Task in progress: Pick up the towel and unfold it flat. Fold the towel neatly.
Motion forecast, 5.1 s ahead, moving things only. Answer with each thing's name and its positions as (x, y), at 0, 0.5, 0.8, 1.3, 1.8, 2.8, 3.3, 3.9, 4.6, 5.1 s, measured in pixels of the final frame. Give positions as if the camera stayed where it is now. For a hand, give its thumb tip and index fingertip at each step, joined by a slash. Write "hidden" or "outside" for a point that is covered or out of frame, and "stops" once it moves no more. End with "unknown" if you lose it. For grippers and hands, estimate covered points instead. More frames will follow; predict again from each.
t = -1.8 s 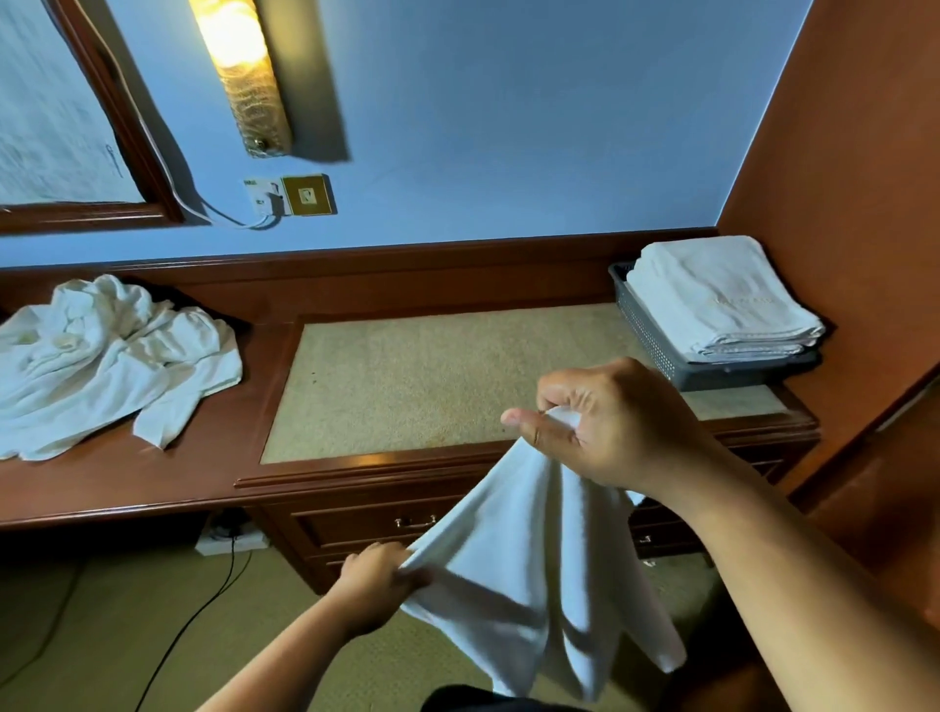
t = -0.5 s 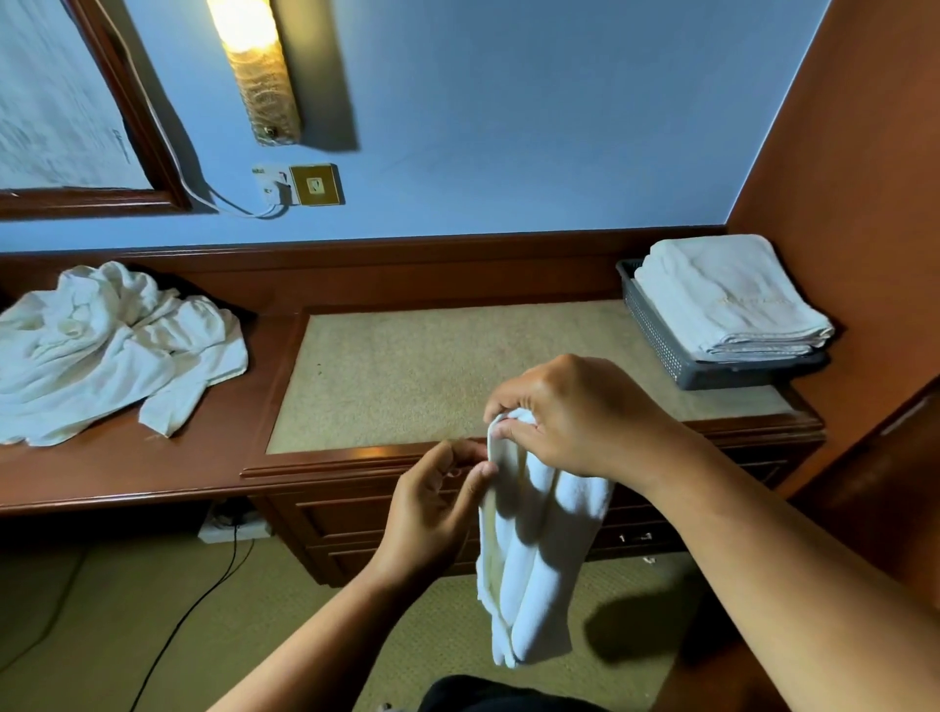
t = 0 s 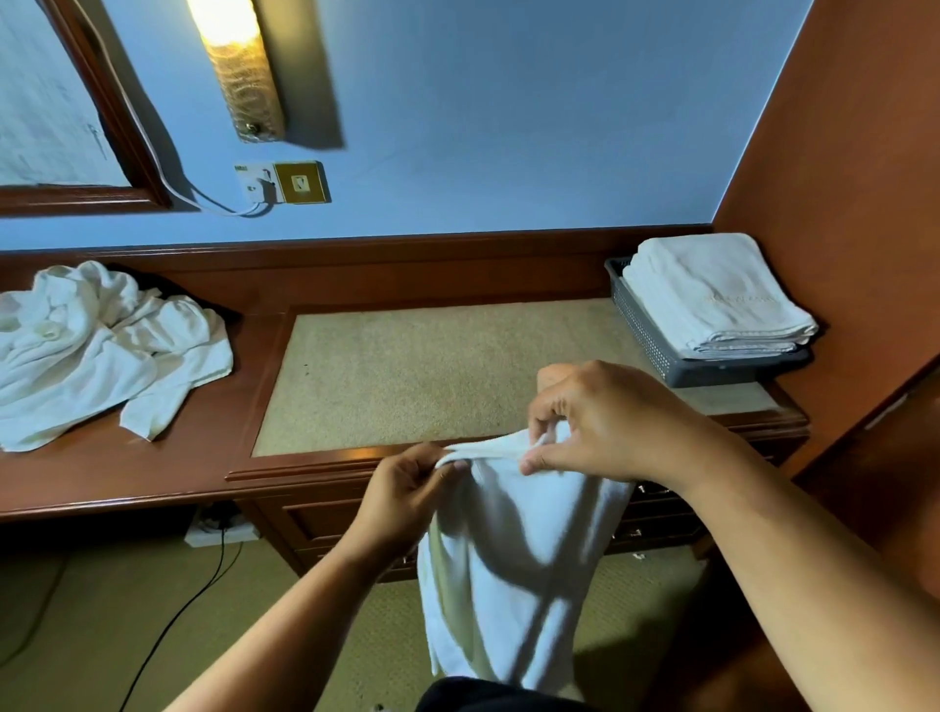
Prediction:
white towel with gold hotel lettering: (514, 558) (479, 522) (483, 528) (489, 524) (452, 511) (452, 402) (451, 408) (429, 392) (459, 383) (483, 401)
left hand: (461, 462)/(463, 479) (457, 457)/(465, 445) (453, 496)/(438, 512) (343, 561)/(344, 568) (202, 528)/(211, 507) (253, 257)/(254, 257) (321, 427)/(326, 421) (248, 466)/(247, 455) (322, 446)/(321, 444) (400, 490)/(372, 493)
right hand: (518, 464)/(540, 441) (556, 433)/(556, 418) (499, 419)/(482, 420) (557, 346)/(553, 344) (612, 411)/(605, 411) (547, 238)/(554, 246) (400, 369)/(399, 355) (302, 416)/(260, 411) (346, 382)/(354, 388) (518, 438)/(510, 427)

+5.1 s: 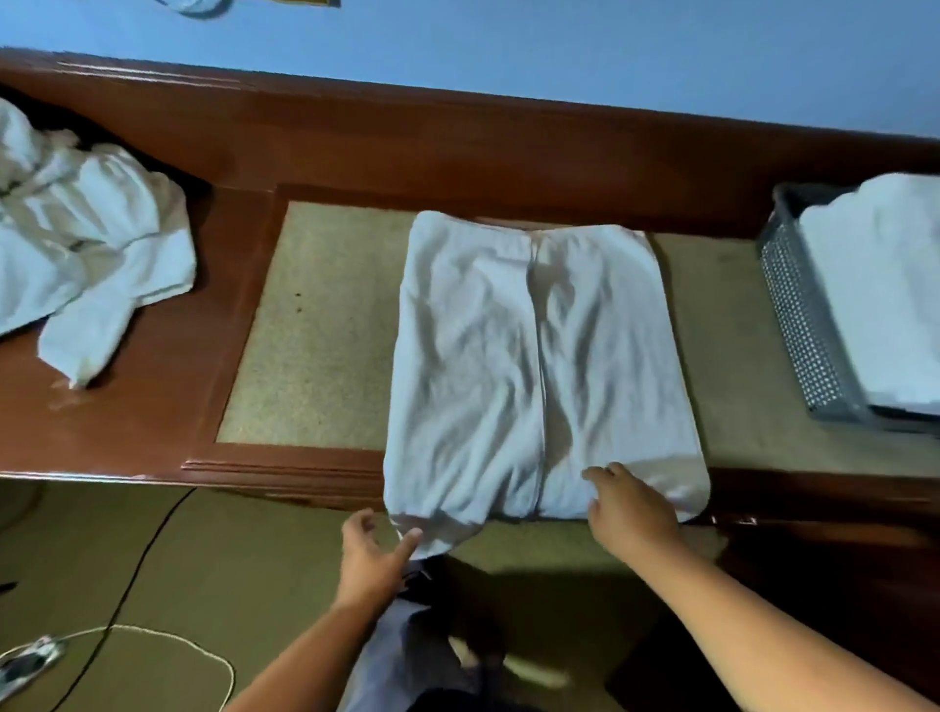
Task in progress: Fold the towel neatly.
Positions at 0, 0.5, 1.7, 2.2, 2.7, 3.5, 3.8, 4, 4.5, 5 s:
white towel with gold hotel lettering: (540, 374) (543, 407) (538, 390) (538, 390) (538, 390) (538, 390) (538, 390) (538, 390) (532, 377) (540, 388)
left hand: (419, 537)/(381, 524) (423, 592)/(415, 592) (380, 648)/(374, 614) (430, 489)/(428, 443) (441, 378)/(420, 332) (438, 242)/(409, 222) (471, 398)/(465, 360) (477, 453)/(469, 405) (495, 476)/(486, 435) (486, 524)/(492, 473)
right hand: (596, 497)/(583, 466) (516, 549)/(546, 518) (555, 617)/(568, 610) (522, 484)/(518, 443) (511, 386)/(530, 339) (531, 238)/(537, 240) (585, 395)/(593, 369) (640, 474)/(656, 450) (668, 462)/(683, 465) (712, 501)/(701, 487)

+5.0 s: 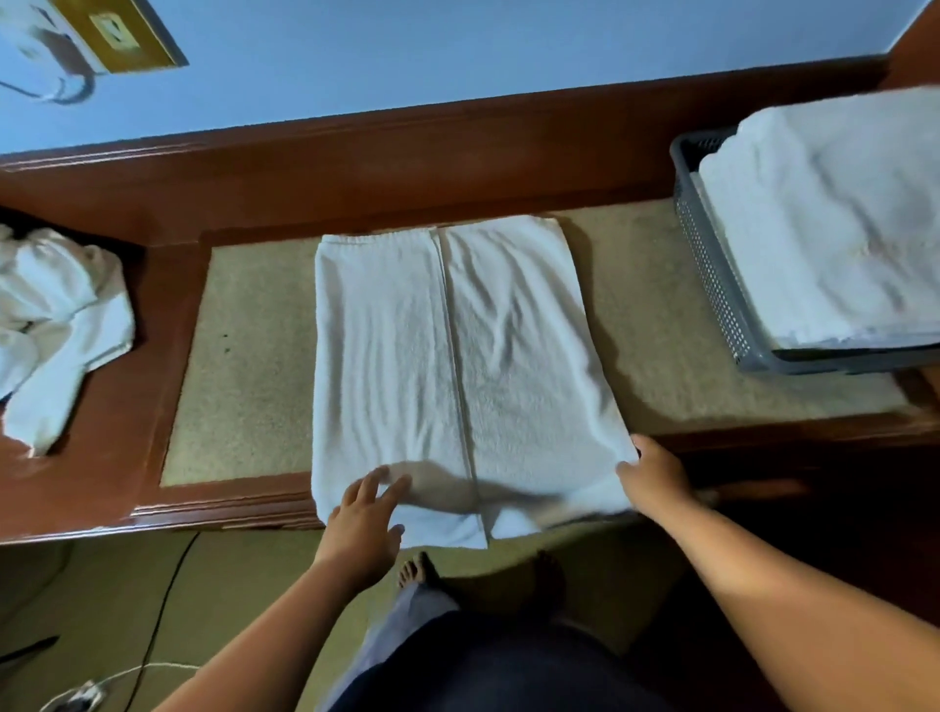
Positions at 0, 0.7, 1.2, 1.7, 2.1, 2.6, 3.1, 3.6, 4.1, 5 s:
white towel with gold hotel lettering: (463, 382) (405, 372) (403, 375) (405, 381) (395, 371) (400, 364) (396, 357) (398, 369) (388, 405) (376, 476)
left hand: (401, 523)/(406, 473) (366, 484)/(349, 510) (371, 522)/(366, 526) (368, 528)/(368, 529) (341, 478)/(336, 483) (400, 415)/(410, 385) (372, 283)/(357, 254) (358, 380)/(336, 391) (353, 526)/(338, 523) (339, 647)/(338, 641)
right hand: (624, 468)/(617, 455) (416, 540)/(410, 523) (476, 533)/(491, 547) (498, 570)/(508, 562) (482, 479)/(487, 457) (449, 393)/(453, 359) (414, 281)/(426, 245) (451, 355)/(481, 344) (443, 517)/(459, 511) (469, 633)/(470, 639)

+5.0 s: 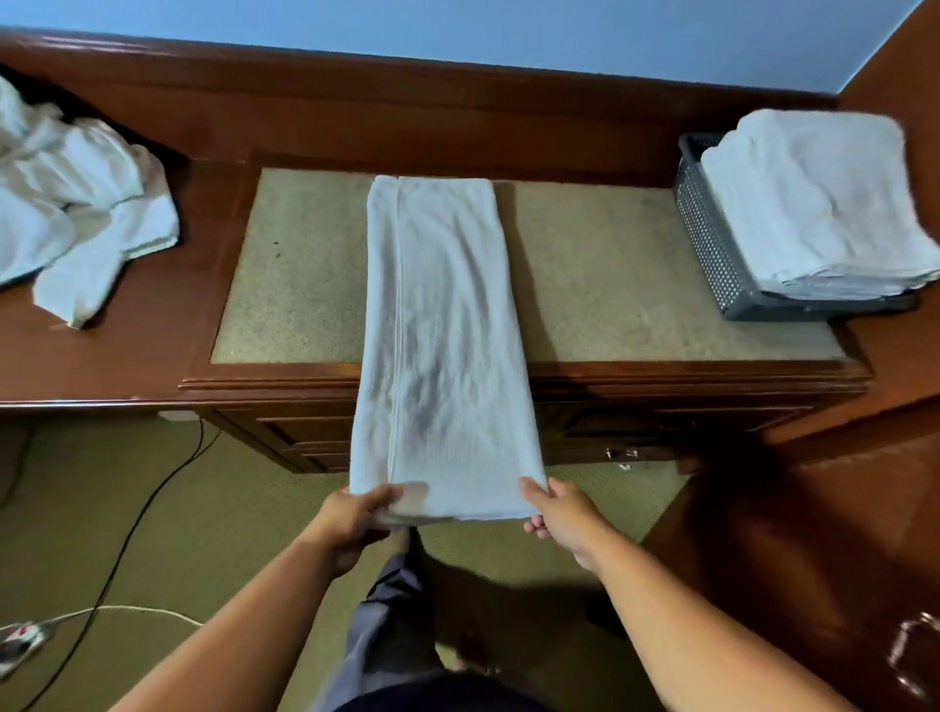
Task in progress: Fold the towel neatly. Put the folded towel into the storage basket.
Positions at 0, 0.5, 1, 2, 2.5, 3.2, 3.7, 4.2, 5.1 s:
white towel with gold hotel lettering: (444, 352) (451, 460) (456, 399) (440, 311) (438, 269) (435, 257) (433, 260) (433, 259) outside
left hand: (400, 499)/(393, 502) (408, 647)/(393, 639) (409, 495)/(409, 484) (391, 224)/(377, 246) (391, 201)/(392, 209) (356, 342)/(366, 324) (368, 309)/(367, 317) (392, 266)/(383, 295) outside
right hand: (523, 483)/(520, 492) (544, 618)/(543, 626) (575, 473)/(557, 473) (460, 249)/(472, 250) (480, 217)/(481, 224) (520, 336)/(499, 312) (488, 307)/(491, 311) (474, 298)/(488, 299) outside

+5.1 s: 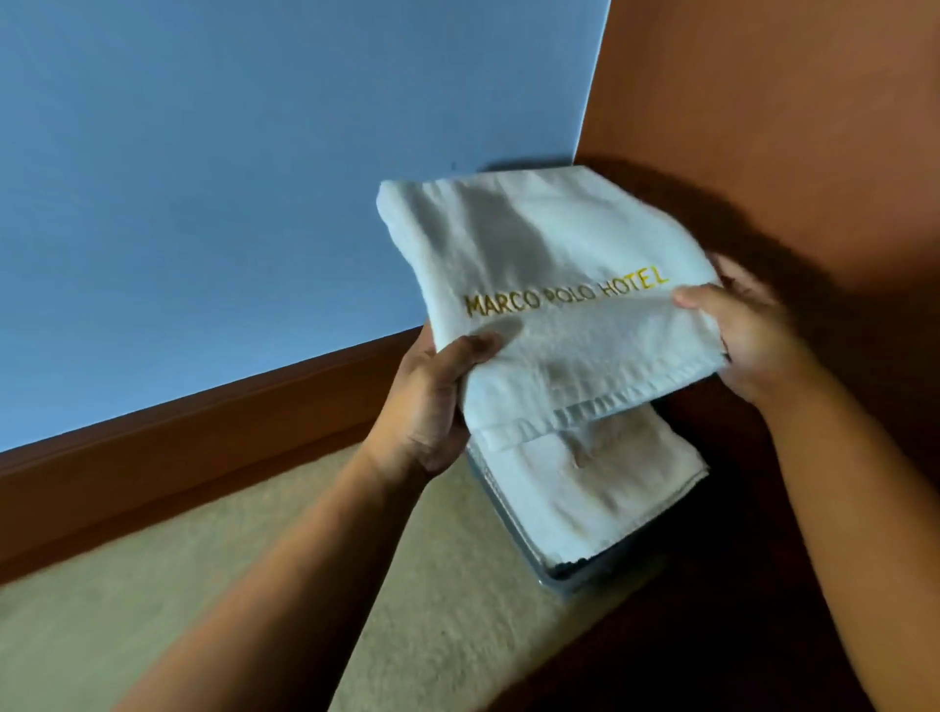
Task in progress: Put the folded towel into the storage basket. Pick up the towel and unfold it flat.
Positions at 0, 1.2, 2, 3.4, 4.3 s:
white towel with gold hotel lettering: (551, 294) (601, 421) (588, 406) stops
left hand: (498, 353)/(499, 322) (577, 378)/(545, 321) (569, 375)/(558, 340) unknown
right hand: (671, 303)/(669, 264) (663, 452)/(676, 410) (596, 424)/(623, 388) unknown

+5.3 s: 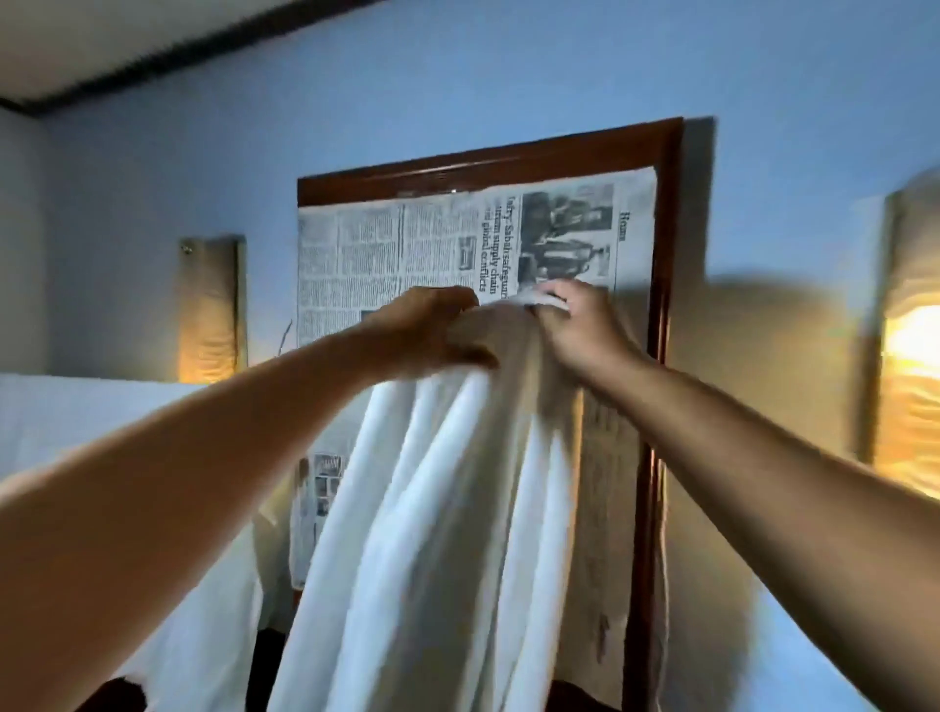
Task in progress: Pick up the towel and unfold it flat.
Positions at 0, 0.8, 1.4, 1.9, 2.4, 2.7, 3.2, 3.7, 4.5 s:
crumpled white towel: (448, 521) (845, 392) hidden hidden hidden hidden hidden hidden hidden
left hand: (496, 358)/(469, 336) outside unknown
right hand: (534, 299)/(522, 298) outside unknown

